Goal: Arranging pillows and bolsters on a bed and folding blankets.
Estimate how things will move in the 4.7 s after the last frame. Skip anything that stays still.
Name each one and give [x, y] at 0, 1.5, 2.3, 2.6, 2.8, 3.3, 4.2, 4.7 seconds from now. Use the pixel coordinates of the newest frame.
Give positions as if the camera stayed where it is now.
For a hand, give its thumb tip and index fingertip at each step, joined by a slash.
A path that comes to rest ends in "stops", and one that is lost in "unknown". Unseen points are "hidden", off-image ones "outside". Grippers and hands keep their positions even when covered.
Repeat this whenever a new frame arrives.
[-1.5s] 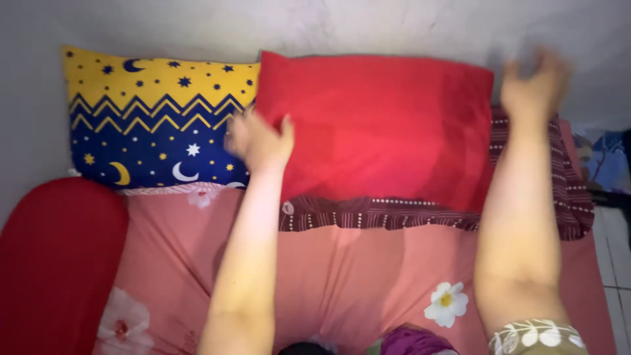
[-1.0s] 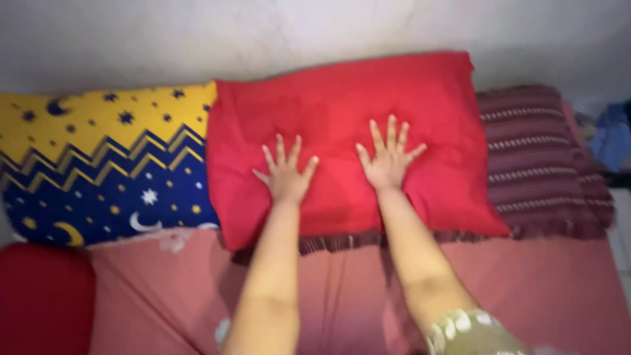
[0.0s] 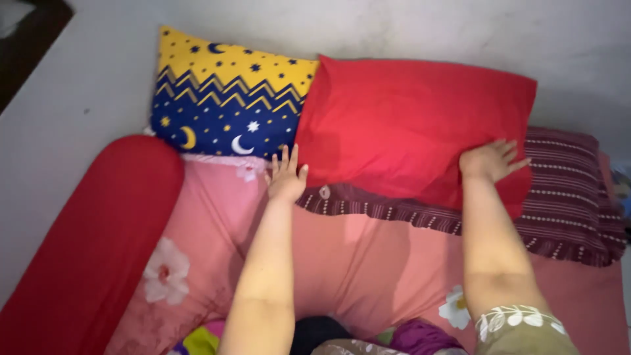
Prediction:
red pillow: [414, 133] hidden hidden hidden hidden hidden hidden outside
left hand: [307, 166]/[295, 145] outside outside outside outside outside outside outside
right hand: [471, 153]/[499, 136] outside outside outside outside outside outside outside

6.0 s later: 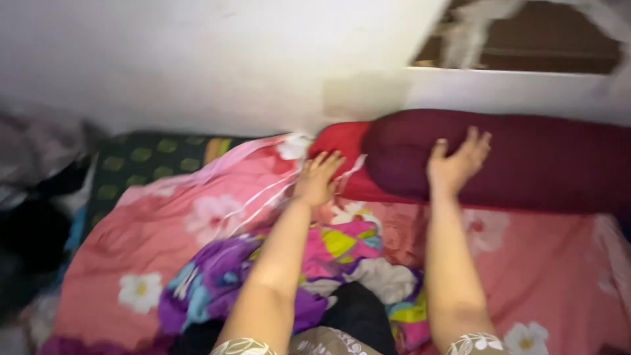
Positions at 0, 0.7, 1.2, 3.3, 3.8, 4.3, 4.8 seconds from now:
maroon bolster: [503, 160] hidden hidden hidden hidden hidden [535, 231]
pink floral bed sheet: [394, 242] [213, 274] [197, 291] [234, 299] [244, 303] [248, 319] [323, 305]
left hand: [337, 181]/[343, 155] [152, 254]/[132, 256] [100, 246]/[93, 244] [98, 244]/[111, 246] [102, 256]/[111, 256] unknown
right hand: [442, 141]/[476, 127] [187, 229]/[186, 212] [99, 232]/[110, 224] unknown

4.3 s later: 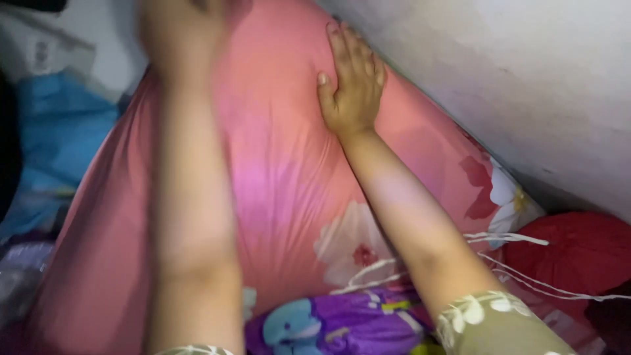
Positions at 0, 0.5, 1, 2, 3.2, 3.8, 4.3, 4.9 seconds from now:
pink floral bed sheet: [296, 187] outside stops
colorful cartoon blanket: [340, 323] [340, 323] [340, 323] [340, 323] outside [450, 343] hidden hidden
right hand: [315, 66]/[331, 20] [412, 193]/[453, 165] [380, 240]/[436, 206] [427, 261]/[460, 228] [414, 295]/[424, 276] [434, 306]/[430, 308] outside unknown

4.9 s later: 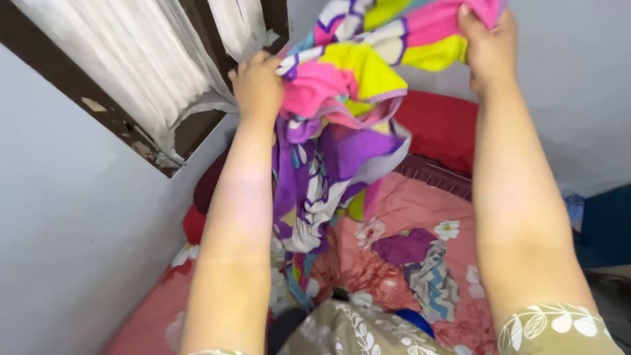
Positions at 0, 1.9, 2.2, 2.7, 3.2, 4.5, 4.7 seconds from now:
colorful cartoon blanket: [335, 128] [431, 138] [423, 146] [440, 137] [423, 141] [409, 173] [406, 172]
left hand: [280, 79]/[286, 68] [333, 74]/[331, 73] [438, 51]/[448, 36] [299, 98]/[295, 99] [409, 73]/[414, 64] [413, 112]/[410, 97] [397, 106]/[399, 98]

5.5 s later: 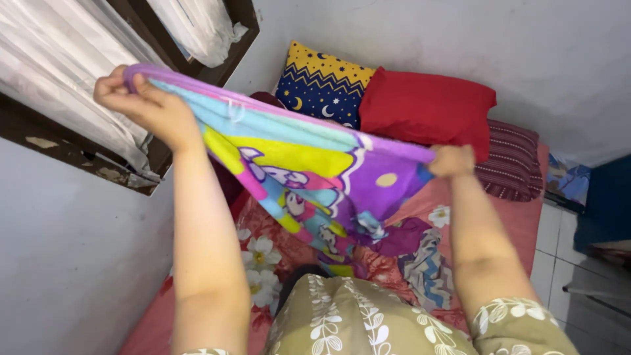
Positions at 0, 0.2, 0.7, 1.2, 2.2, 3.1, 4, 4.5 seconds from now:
colorful cartoon blanket: [315, 182] [324, 179] [342, 158] [363, 184] [397, 138] [363, 160] [403, 155] [373, 167]
left hand: [144, 80]/[128, 77] [155, 85]/[142, 82] [149, 53]/[136, 48] [363, 100]/[367, 85] [328, 127]/[320, 126] [364, 104]/[365, 98] [308, 124]/[308, 119] [363, 125]/[363, 115]
right hand: [422, 162]/[429, 153] [459, 156]/[468, 152] [537, 158]/[572, 146] [358, 119]/[359, 103] outside [380, 100]/[384, 97] [543, 74]/[562, 60] [399, 101]/[404, 93]

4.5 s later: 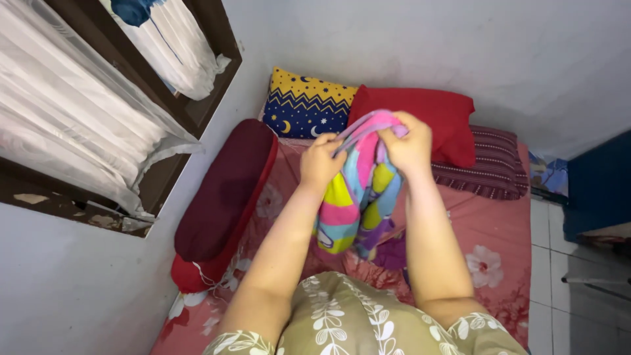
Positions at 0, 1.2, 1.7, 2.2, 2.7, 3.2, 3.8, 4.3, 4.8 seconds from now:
colorful cartoon blanket: [360, 192] [369, 183] [361, 197] [345, 206] [347, 208] [317, 207] [282, 212] [322, 156] [311, 184]
left hand: [344, 151]/[343, 141] [258, 153]/[258, 161] [310, 167]/[314, 169] [342, 172]/[339, 163] [318, 169]/[326, 160] [269, 136]/[279, 131] [144, 119]/[148, 106] [179, 146]/[163, 117] [270, 186]/[280, 186]
right hand: [378, 127]/[382, 119] [476, 100]/[482, 99] [413, 161]/[406, 163] [352, 167]/[352, 167] [342, 171]/[332, 156] [333, 221]/[326, 212] [412, 191]/[417, 189] [483, 106]/[473, 100] [446, 88]/[436, 81]

